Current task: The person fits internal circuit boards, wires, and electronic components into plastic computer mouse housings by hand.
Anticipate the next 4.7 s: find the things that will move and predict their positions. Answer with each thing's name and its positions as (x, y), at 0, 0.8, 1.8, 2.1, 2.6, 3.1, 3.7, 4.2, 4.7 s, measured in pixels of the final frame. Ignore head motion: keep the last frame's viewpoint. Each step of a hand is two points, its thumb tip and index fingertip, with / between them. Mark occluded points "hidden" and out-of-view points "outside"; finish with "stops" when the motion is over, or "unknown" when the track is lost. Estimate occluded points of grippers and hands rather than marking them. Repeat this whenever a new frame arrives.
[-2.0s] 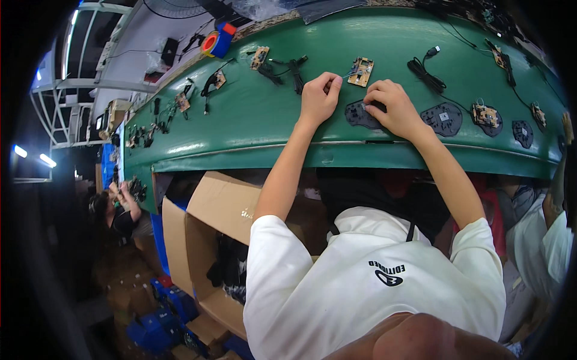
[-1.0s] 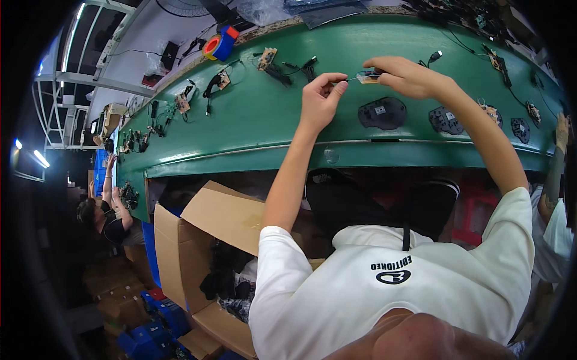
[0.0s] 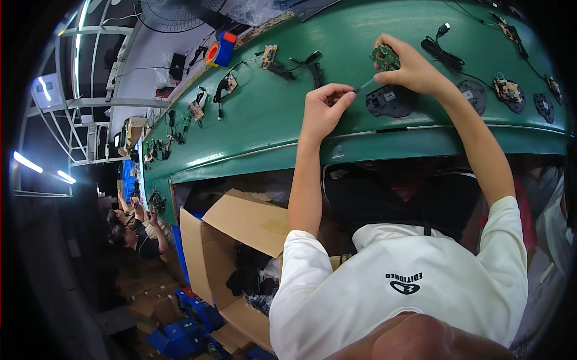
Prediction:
wired mouse circuit board: (385, 58) (383, 86) stops
left hand: (353, 94)/(352, 91) (334, 76)/(337, 74) (364, 110)/(362, 106) (365, 112)/(365, 106) (366, 119)/(370, 110) (366, 109)/(365, 103) (365, 113)/(364, 106) (367, 115)/(370, 109) (369, 109)/(367, 105)
right hand: (378, 77)/(378, 57) (378, 110)/(345, 78) (375, 86)/(378, 78) (374, 84)/(380, 79) (375, 89)/(377, 81) (372, 87)/(375, 78) (376, 87)/(380, 80) stops

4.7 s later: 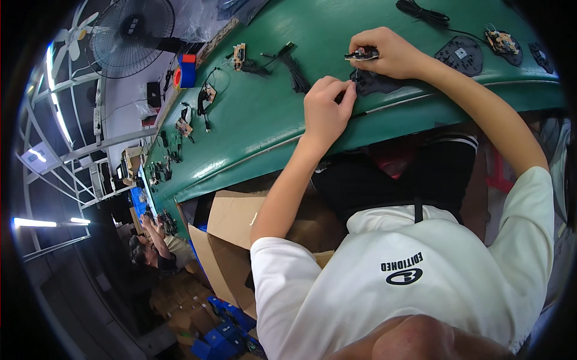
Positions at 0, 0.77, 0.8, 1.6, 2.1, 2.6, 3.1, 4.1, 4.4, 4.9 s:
wired mouse circuit board: (362, 55) (358, 58) (358, 58) (373, 55) (376, 76) (372, 77) (380, 76) (378, 81) (380, 80) (394, 68)
black plastic mouse base: (376, 82) (376, 82) (376, 82) (376, 82) (371, 81) (366, 81) (377, 79) (378, 81) (381, 88) (392, 86)
left hand: (353, 86)/(350, 82) (359, 86)/(361, 77) (359, 85)/(361, 76) (363, 84)/(362, 69) (361, 86)/(365, 70) (376, 95)/(366, 70) (371, 94)/(362, 72) (372, 97)/(363, 78) (374, 95)/(365, 76) (386, 87)/(376, 75)
right hand: (355, 63)/(358, 53) (360, 64)/(355, 54) (360, 64)/(356, 54) (371, 63)/(368, 54) (395, 84)/(381, 75) (388, 87)/(379, 75) (400, 78)/(388, 61) (395, 75)/(392, 66) (390, 71)/(396, 63) (397, 63)/(402, 56)

